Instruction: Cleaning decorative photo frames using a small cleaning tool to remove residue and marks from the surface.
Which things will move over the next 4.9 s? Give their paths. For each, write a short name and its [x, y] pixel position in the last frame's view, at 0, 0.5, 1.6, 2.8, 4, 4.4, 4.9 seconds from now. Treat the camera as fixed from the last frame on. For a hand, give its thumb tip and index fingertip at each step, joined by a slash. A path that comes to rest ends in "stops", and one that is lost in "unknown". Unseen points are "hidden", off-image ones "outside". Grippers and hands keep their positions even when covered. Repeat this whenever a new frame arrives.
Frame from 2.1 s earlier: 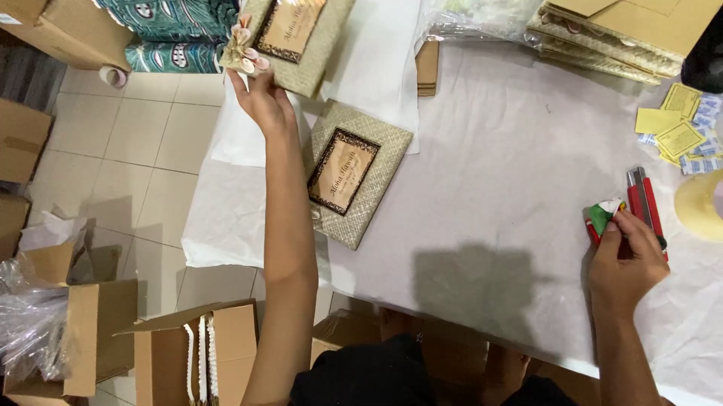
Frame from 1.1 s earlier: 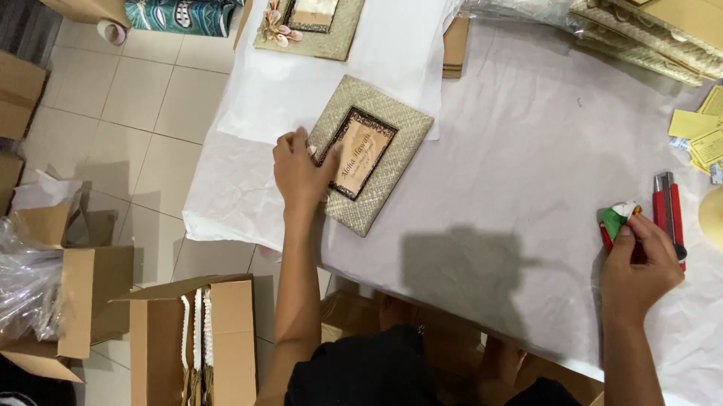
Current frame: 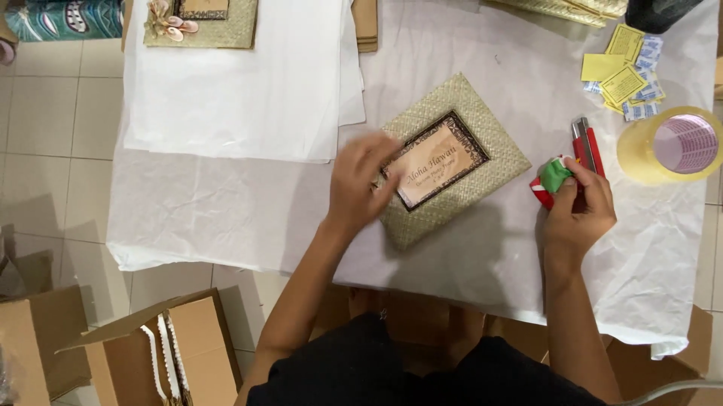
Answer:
small green, red and white cloth: [552, 180] [461, 180] [502, 165] [442, 206] [495, 179] [448, 197] [495, 173]
left hand: [402, 166]/[399, 143] [434, 235]/[440, 232] [423, 243]/[435, 232] stops
right hand: [574, 182]/[567, 162] [462, 200]/[453, 190] [510, 167]/[497, 163] [452, 211]/[443, 212] [504, 165]/[493, 157] [453, 205]/[442, 205] [505, 155]/[498, 150]

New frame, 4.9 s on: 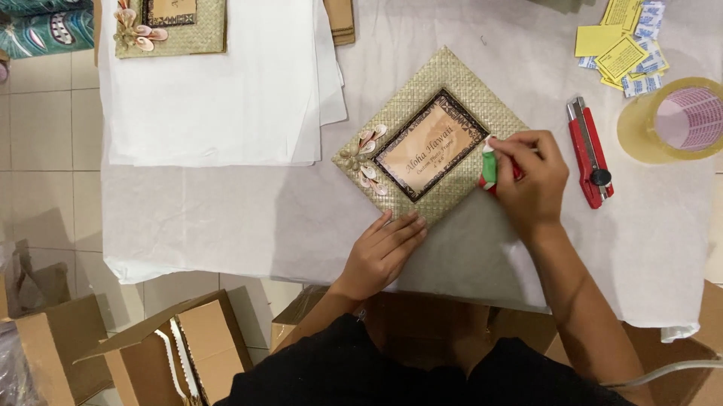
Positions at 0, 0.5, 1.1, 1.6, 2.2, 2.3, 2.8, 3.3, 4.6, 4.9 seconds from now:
small green, red and white cloth: [491, 165] [437, 204] [450, 183] [482, 172] [449, 175] [466, 162] [487, 167] [471, 175] [496, 162] [463, 166]
right hand: [501, 145]/[493, 141] [444, 205]/[436, 202] [450, 195]/[444, 187] [470, 175]/[470, 145] [445, 198]/[436, 189] [461, 183]/[451, 170] [494, 173]/[486, 161] [475, 175]/[466, 168] [519, 159]/[501, 151] [475, 175]/[468, 167]

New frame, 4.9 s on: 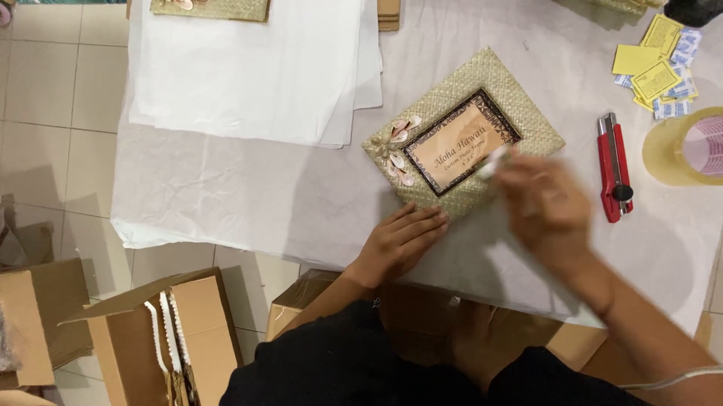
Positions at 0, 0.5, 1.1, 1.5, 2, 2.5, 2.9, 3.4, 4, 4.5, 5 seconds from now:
small green, red and white cloth: [494, 165] [457, 197] [499, 181] [441, 202] [491, 168] [503, 140] [574, 124] [526, 140] [504, 166] [534, 140] [493, 174]
right hand: [505, 175]/[499, 166] [464, 200]/[454, 203] [509, 202]/[505, 176] [451, 214]/[446, 204] [503, 183]/[498, 166] [517, 149]/[497, 133] [602, 116]/[602, 114] [536, 147]/[542, 136] [527, 166]/[514, 152] [552, 142]/[546, 128] [506, 179]/[500, 169]

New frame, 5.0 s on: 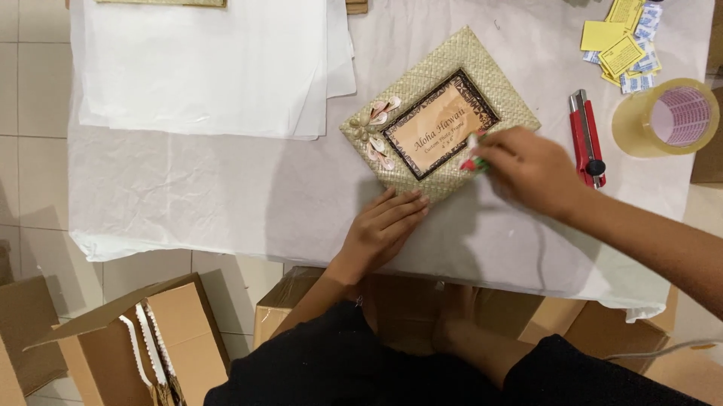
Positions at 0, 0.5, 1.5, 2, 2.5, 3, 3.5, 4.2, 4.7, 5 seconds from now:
small green, red and white cloth: [474, 157] [451, 168] [440, 190] [496, 146] [463, 165] [504, 133] [476, 144] [493, 126] [493, 143] [546, 109]
right hand: [488, 161]/[481, 152] [472, 170]/[457, 160] [457, 194]/[441, 185] [513, 150]/[499, 143] [483, 170]/[474, 166] [512, 147]/[509, 128] [495, 150]/[475, 132] [502, 141]/[493, 127] [493, 146]/[503, 132] [557, 94]/[548, 67]

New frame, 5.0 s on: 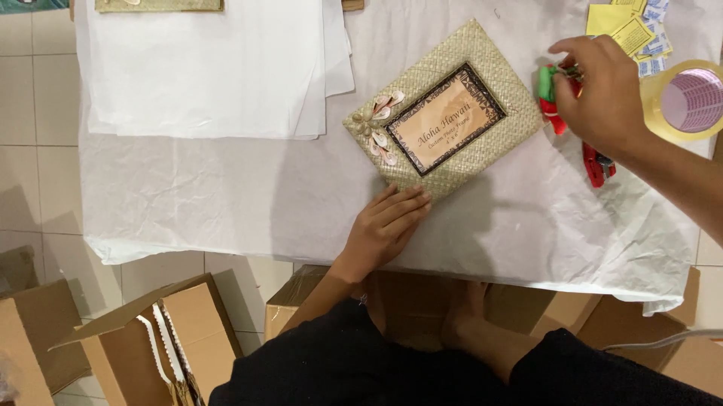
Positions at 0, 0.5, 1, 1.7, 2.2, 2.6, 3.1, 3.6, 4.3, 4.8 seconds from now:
small green, red and white cloth: [552, 94] [550, 89] [530, 90] [519, 116] [469, 151] [502, 113] [468, 149] [514, 131] [423, 193] [432, 172]
left hand: [422, 216]/[430, 209] [423, 215]/[431, 207] [423, 216]/[431, 207] [421, 216]/[430, 206] [424, 213]/[434, 206] [424, 214]/[436, 204] [424, 210]/[435, 202] [418, 212]/[431, 207] [414, 208]/[415, 210] [412, 207]/[414, 209]
right hand: [564, 78]/[554, 50] [567, 77]/[551, 69] [547, 83]/[528, 75] [531, 122]/[524, 106] [480, 159]/[472, 150] [484, 137]/[491, 103] [434, 196]/[452, 151] [497, 158]/[515, 116] [416, 231]/[420, 188] [412, 220]/[426, 172]

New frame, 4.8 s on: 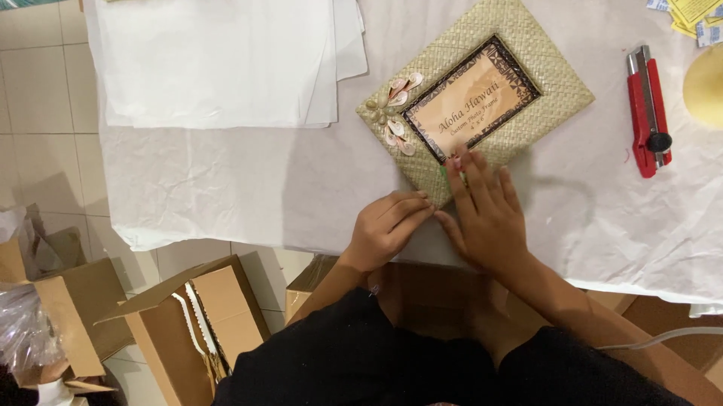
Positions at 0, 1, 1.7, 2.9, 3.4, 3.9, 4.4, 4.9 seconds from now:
small green, red and white cloth: [454, 165] [443, 175] [484, 148] [441, 173] [473, 154] [482, 146] [572, 92] [579, 108]
left hand: [430, 206]/[433, 207] [430, 207]/[432, 187] [436, 208]/[439, 189] [437, 209]/[436, 181] [443, 213]/[442, 173] [443, 212]/[441, 176] [443, 209]/[442, 179] [426, 204]/[441, 187]
right hand: [432, 216]/[448, 165] [426, 226]/[431, 178] [470, 186]/[480, 140] [430, 224]/[434, 181] [464, 188]/[457, 158] [469, 181]/[468, 143] [557, 118]/[576, 76] [572, 115]/[581, 88]

